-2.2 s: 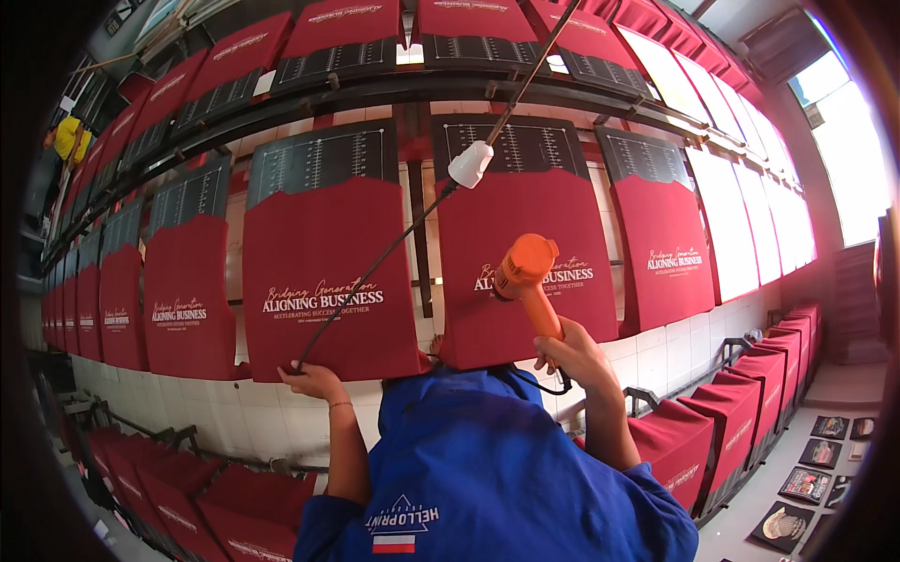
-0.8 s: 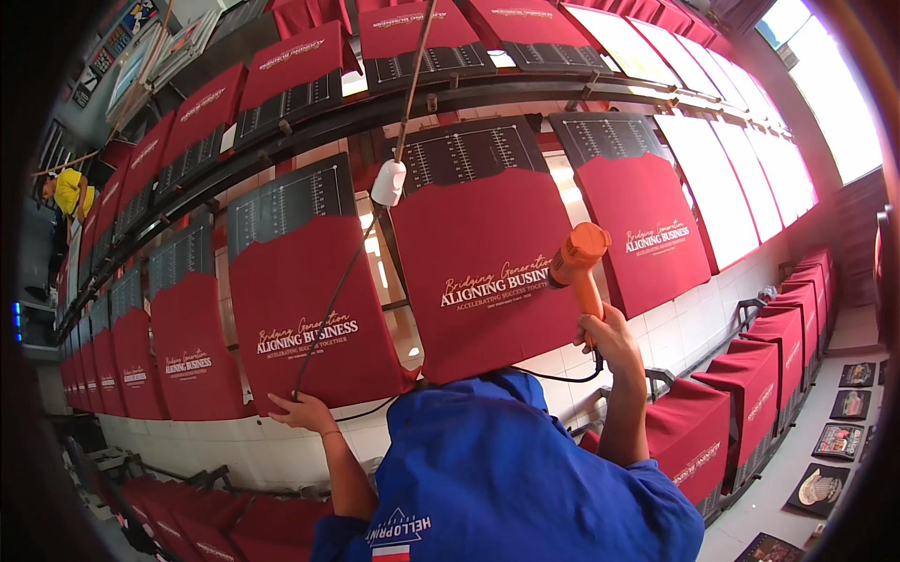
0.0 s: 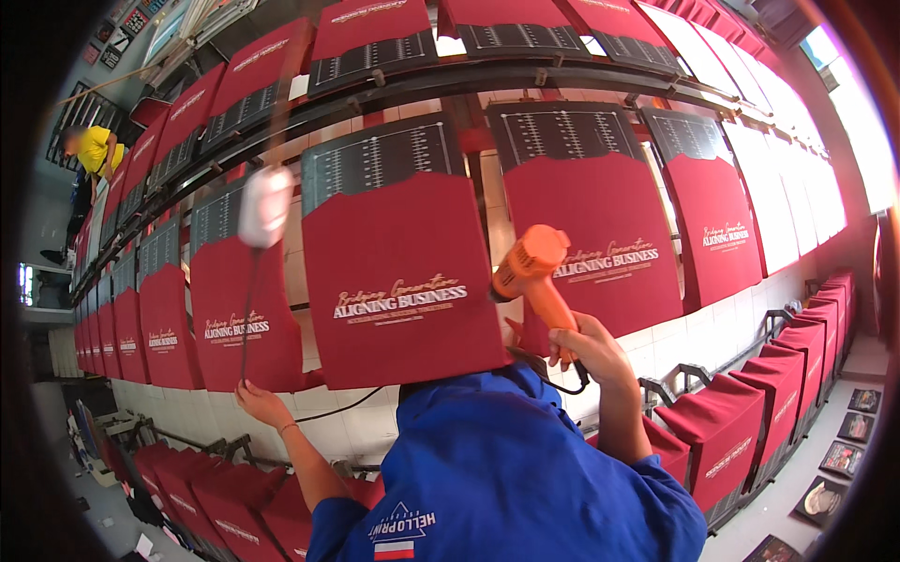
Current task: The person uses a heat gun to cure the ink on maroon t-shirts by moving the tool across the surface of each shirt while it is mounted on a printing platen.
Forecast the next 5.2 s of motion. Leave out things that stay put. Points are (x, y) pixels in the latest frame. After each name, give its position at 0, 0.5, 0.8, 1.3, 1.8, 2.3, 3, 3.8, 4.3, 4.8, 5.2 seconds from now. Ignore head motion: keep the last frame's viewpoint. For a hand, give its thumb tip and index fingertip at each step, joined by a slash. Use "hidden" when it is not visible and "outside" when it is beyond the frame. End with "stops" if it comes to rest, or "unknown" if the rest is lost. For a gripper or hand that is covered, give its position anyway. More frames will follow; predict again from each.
orange heat gun: (532, 270) (463, 266) (446, 267) (419, 268) (399, 273) (382, 267) (347, 284) (320, 291) (314, 281) (330, 310) (358, 306)
power cord with white socket: (266, 208) (274, 208) (269, 215) (279, 229) (277, 209) (320, 217) (322, 199) (323, 193) (333, 199) (322, 192) (319, 194)
left hand: (247, 381)/(242, 381) (229, 367)/(220, 373) (229, 366)/(223, 376) (230, 384)/(242, 386) stops
right hand: (554, 331)/(551, 333) (465, 327)/(468, 329) (456, 327)/(459, 327) (433, 330)/(438, 332) (408, 335)/(415, 335) (383, 332)/(389, 333) (358, 346)/(366, 346) (333, 350)/(343, 348) (325, 343)/(335, 341) (341, 374)/(350, 368) (365, 370)/(374, 367)

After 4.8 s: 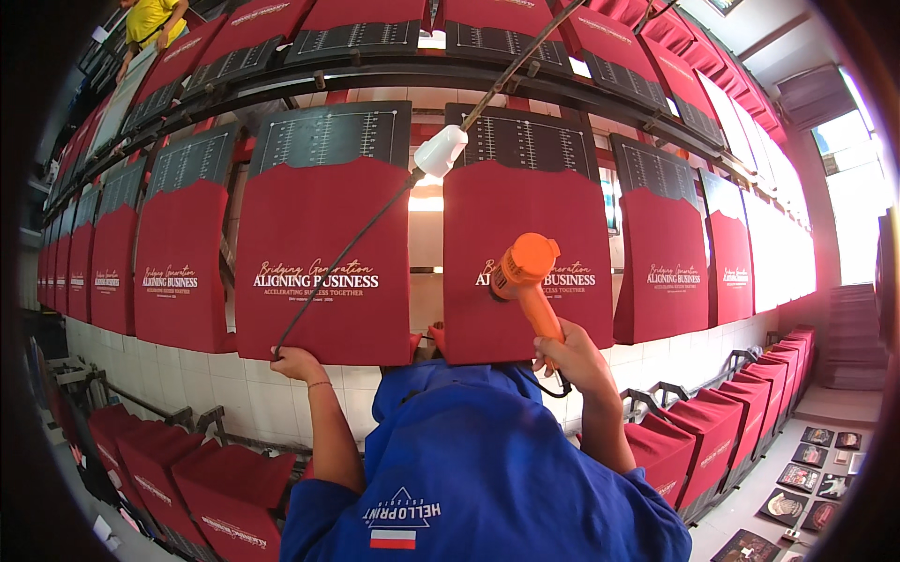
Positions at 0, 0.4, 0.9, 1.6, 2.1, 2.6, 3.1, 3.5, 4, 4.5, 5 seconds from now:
orange heat gun: (526, 274) (556, 275) (599, 279) (629, 284) (533, 282) (360, 245) (358, 258) (353, 251) (326, 249) (298, 246) (274, 253)
power cord with white socket: (440, 152) (431, 153) (408, 157) (329, 154) (206, 214) (214, 194) (256, 170) (275, 168) (250, 146) (287, 181) (256, 144)
left hand: (273, 347)/(279, 354) (271, 346)/(278, 354) (268, 343)/(274, 353) (259, 337)/(264, 348) (207, 335)/(207, 334) (166, 331)/(173, 339) (162, 333)/(171, 348) stops
right hand: (537, 340)/(534, 335) (560, 337)/(557, 335) (591, 336)/(588, 335) (613, 333)/(608, 333) (527, 343)/(521, 342) (345, 311)/(354, 316) (348, 321)/(354, 326) (347, 316)/(355, 313) (325, 316)/(332, 318) (298, 313)/(308, 313) (279, 317)/(289, 317)

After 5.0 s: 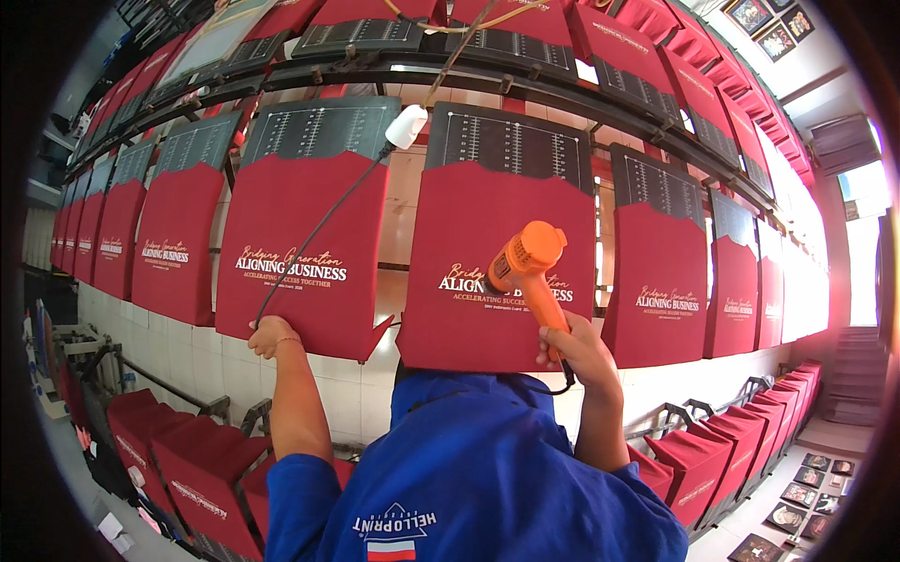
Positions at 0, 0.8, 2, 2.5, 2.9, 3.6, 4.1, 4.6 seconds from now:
orange heat gun: (529, 263) (484, 256) (552, 289) (603, 300) (554, 295) (329, 249) (301, 242) (277, 242)
power cord with white socket: (405, 128) (456, 174) (454, 166) (370, 142) (368, 177) (223, 164) (256, 139) (283, 153)
left hand: (250, 324)/(259, 343) (262, 323)/(260, 336) (263, 322)/(257, 329) (244, 340)/(233, 344) (208, 326)/(185, 332) (150, 290)/(149, 306) stops
right hand: (541, 329)/(538, 328) (491, 321)/(491, 322) (539, 350)/(536, 351) (585, 352)/(582, 353) (541, 357)/(536, 356) (311, 309)/(317, 312) (287, 300)/(295, 301) (267, 302)/(275, 302)

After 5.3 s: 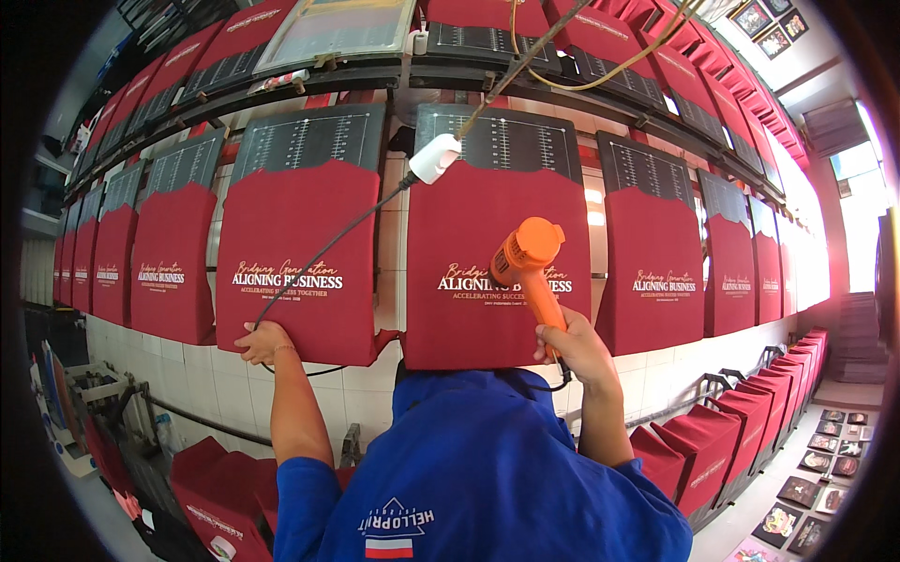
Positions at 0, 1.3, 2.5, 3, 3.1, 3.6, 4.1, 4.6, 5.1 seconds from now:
orange heat gun: (530, 260) (468, 279) (603, 289) (408, 279) (355, 266) (312, 253) (295, 245) (272, 250) (255, 243)
power cord with white socket: (433, 159) (461, 155) (405, 153) (218, 216) (214, 183) (229, 185) (266, 182) (263, 165) (276, 174)
left hand: (246, 326)/(239, 348) (250, 328)/(240, 342) (246, 333)/(233, 340) (174, 338)/(171, 345) (157, 327)/(154, 334) (152, 320)/(150, 329) stops
right hand: (539, 328)/(534, 322) (484, 346)/(485, 341) (585, 341)/(584, 341) (415, 350)/(416, 346) (362, 338)/(365, 334) (301, 314)/(308, 314) (288, 307)/(296, 307) (268, 312)/(279, 309) (252, 306)/(262, 303)

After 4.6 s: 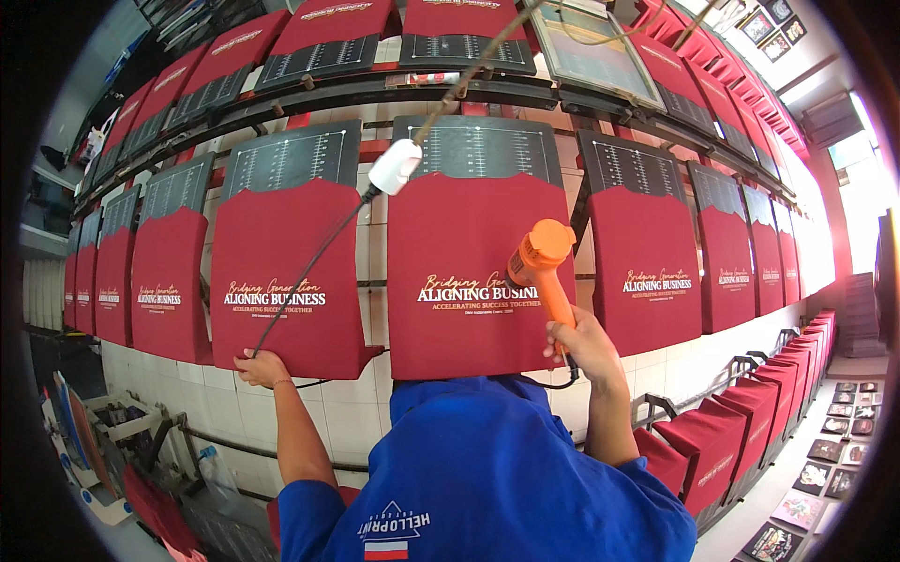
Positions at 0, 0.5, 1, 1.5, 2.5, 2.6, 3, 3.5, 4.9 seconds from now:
orange heat gun: (541, 261) (520, 253) (491, 266) (469, 262) (441, 288) (449, 288) (474, 292) (554, 294) (285, 274)
power cord with white socket: (394, 167) (415, 178) (436, 187) (437, 166) (457, 166) (457, 167) (471, 187) (430, 160) (165, 224)
left hand: (245, 350)/(236, 359) (246, 350)/(237, 359) (249, 349)/(237, 357) (252, 349)/(239, 357) (256, 350)/(242, 356) (256, 349)/(242, 355) (255, 348)/(241, 354) (254, 346)/(240, 352) (128, 334)/(127, 334)
right hand: (550, 324)/(548, 320) (529, 320)/(528, 316) (507, 330)/(505, 328) (482, 326)/(483, 326) (451, 357)/(453, 353) (453, 361)/(455, 356) (476, 360)/(479, 355) (546, 352)/(546, 353) (279, 331)/(289, 333)

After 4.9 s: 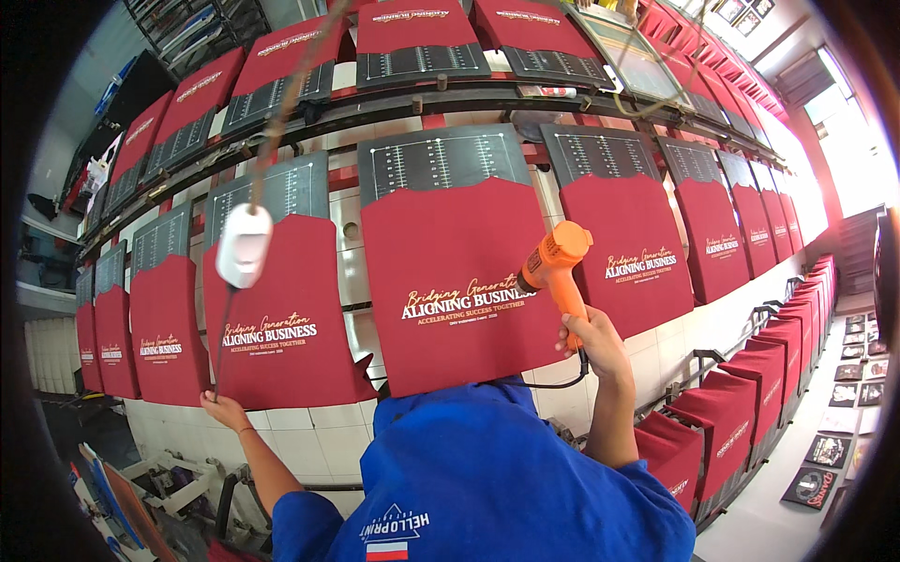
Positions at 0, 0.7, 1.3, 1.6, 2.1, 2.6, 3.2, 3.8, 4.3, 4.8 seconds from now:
orange heat gun: (555, 263) (523, 265) (493, 259) (473, 276) (461, 275) (430, 275) (407, 287) (467, 297) (557, 285) (459, 296)
power cord with white socket: (243, 246) (327, 188) (307, 194) (307, 194) (307, 194) (338, 171) (144, 326) (97, 395) (119, 452) (107, 410)
left hand: (207, 390)/(203, 391) (220, 370)/(215, 372) (356, 473)/(386, 409) (603, 530)/(637, 513) (309, 322)/(310, 298) (345, 167)/(329, 129) (164, 184)/(172, 187) (82, 381)/(80, 376) (99, 430)/(103, 435) (91, 399)/(94, 409)
right hand: (562, 316)/(561, 318) (538, 321)/(537, 323) (509, 319)/(509, 320) (502, 338)/(503, 336) (486, 335)/(487, 334) (455, 335)/(456, 333) (428, 353)/(433, 349) (479, 361)/(479, 355) (557, 343)/(556, 345) (460, 363)/(460, 362)

